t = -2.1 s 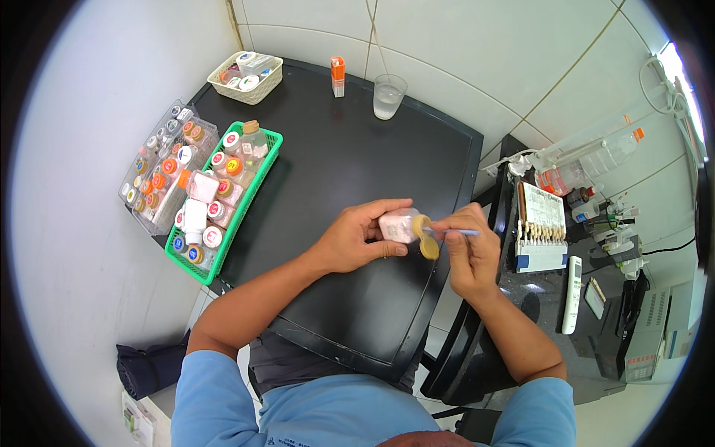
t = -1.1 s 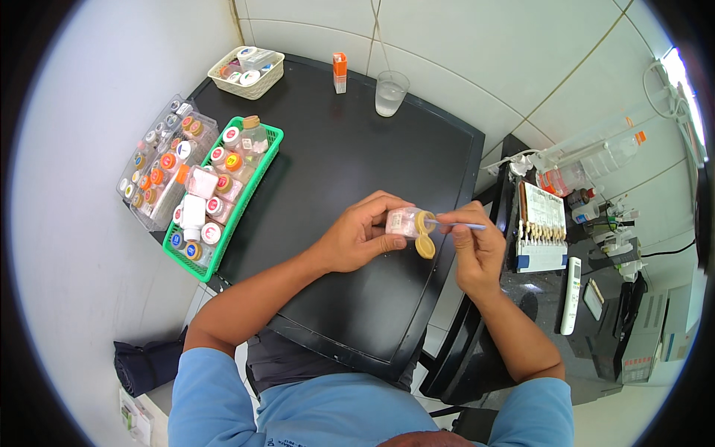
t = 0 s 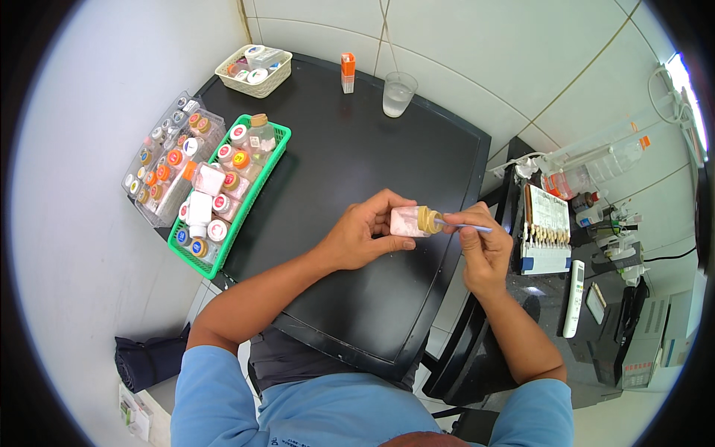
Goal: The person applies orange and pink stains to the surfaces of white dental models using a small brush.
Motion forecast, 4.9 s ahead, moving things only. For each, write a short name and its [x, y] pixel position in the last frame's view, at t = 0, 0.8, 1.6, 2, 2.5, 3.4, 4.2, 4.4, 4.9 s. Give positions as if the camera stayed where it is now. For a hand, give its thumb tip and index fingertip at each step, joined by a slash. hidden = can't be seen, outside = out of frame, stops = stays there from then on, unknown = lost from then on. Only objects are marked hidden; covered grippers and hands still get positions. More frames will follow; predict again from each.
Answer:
thin light-blue brush: [463, 226] [467, 238] [457, 239] [456, 239] [449, 237] [449, 244] [447, 236] [446, 236] [456, 232]
left hand: [409, 246]/[415, 208] [405, 243]/[413, 204] [403, 238]/[400, 198] [406, 242]/[394, 204] [401, 251]/[411, 208] [408, 252]/[412, 210] [405, 246]/[414, 205] [407, 251]/[414, 208] [409, 255]/[421, 212]
right hand: [465, 224]/[451, 218] [454, 238]/[448, 231] [446, 240]/[443, 230] [445, 241]/[439, 232] [437, 241]/[434, 231] [434, 249]/[431, 239] [445, 238]/[434, 228] [445, 237]/[432, 226] [454, 231]/[438, 226]

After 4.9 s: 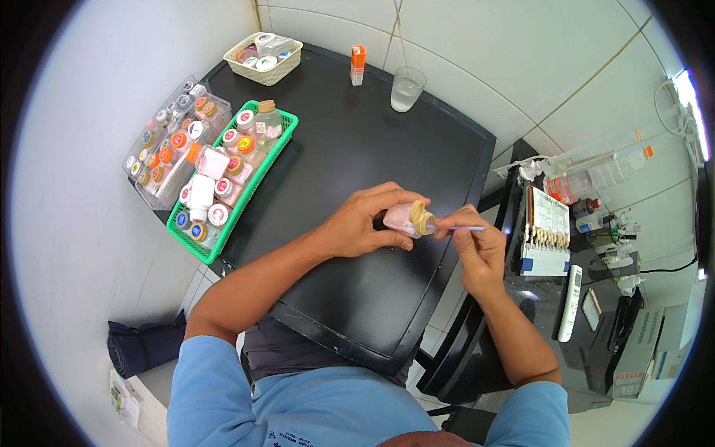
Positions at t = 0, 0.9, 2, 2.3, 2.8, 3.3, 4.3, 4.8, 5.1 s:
thin light-blue brush: [459, 228] [460, 233] [455, 244] [456, 238] [460, 240] [469, 228] [462, 237] [435, 246] [439, 242]
left hand: [411, 249]/[424, 207] [410, 251]/[423, 209] [402, 237]/[415, 205] [404, 238]/[414, 205] [408, 242]/[422, 206] [411, 227]/[422, 191] [409, 245]/[425, 198] [412, 254]/[410, 205] [412, 253]/[405, 213]
right hand: [457, 227]/[442, 221] [456, 233]/[443, 228] [436, 243]/[431, 230] [445, 240]/[436, 230] [454, 240]/[445, 232] [465, 229]/[455, 219] [449, 238]/[445, 229] [424, 252]/[423, 241] [427, 243]/[425, 236]

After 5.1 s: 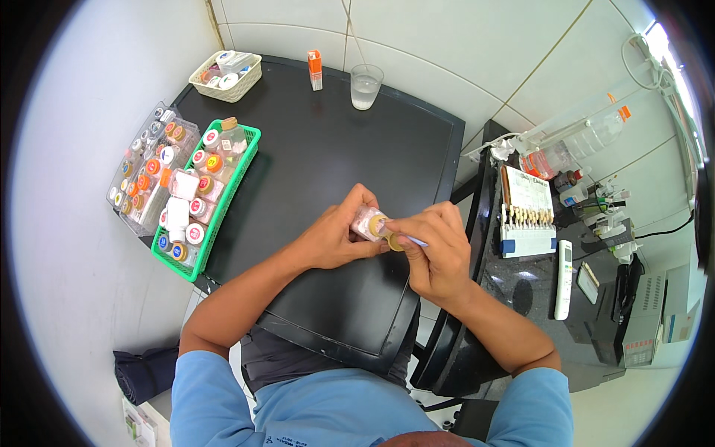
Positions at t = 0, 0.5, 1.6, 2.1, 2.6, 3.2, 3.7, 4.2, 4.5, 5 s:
thin light-blue brush: [407, 235] [420, 211] [424, 203] [409, 222] [414, 216] [417, 213] [420, 215] [412, 234] [406, 230] [413, 230]
left hand: [387, 249]/[375, 210] [379, 241]/[385, 206] [385, 237]/[367, 203] [384, 233]/[368, 200] [382, 234]/[375, 199] [376, 232]/[383, 195] [378, 233]/[383, 195] [382, 236]/[373, 202] [386, 244]/[376, 206] [380, 241]/[363, 200]
right hand: [395, 237]/[392, 230] [419, 206]/[404, 208] [440, 197]/[423, 195] [404, 228]/[399, 219] [411, 220]/[404, 208] [419, 214]/[406, 199] [427, 215]/[413, 193] [407, 232]/[398, 211] [400, 237]/[393, 224] [410, 228]/[400, 221]

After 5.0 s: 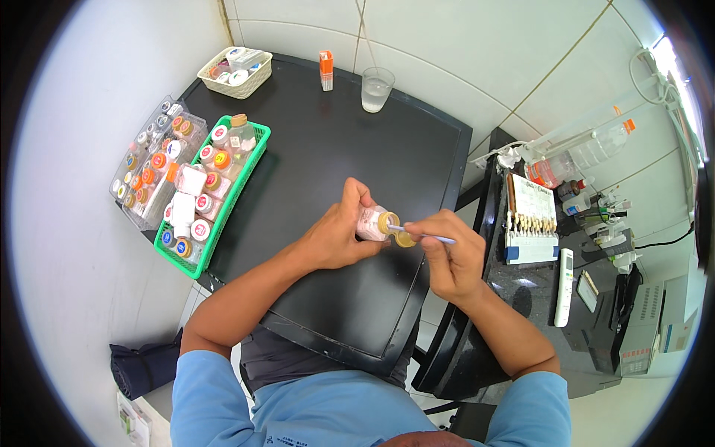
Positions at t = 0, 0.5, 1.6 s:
thin light-blue brush: [422, 234] [436, 226] [436, 231]
left hand: [387, 243]/[371, 202] [388, 238]/[388, 204] [387, 234]/[382, 199]

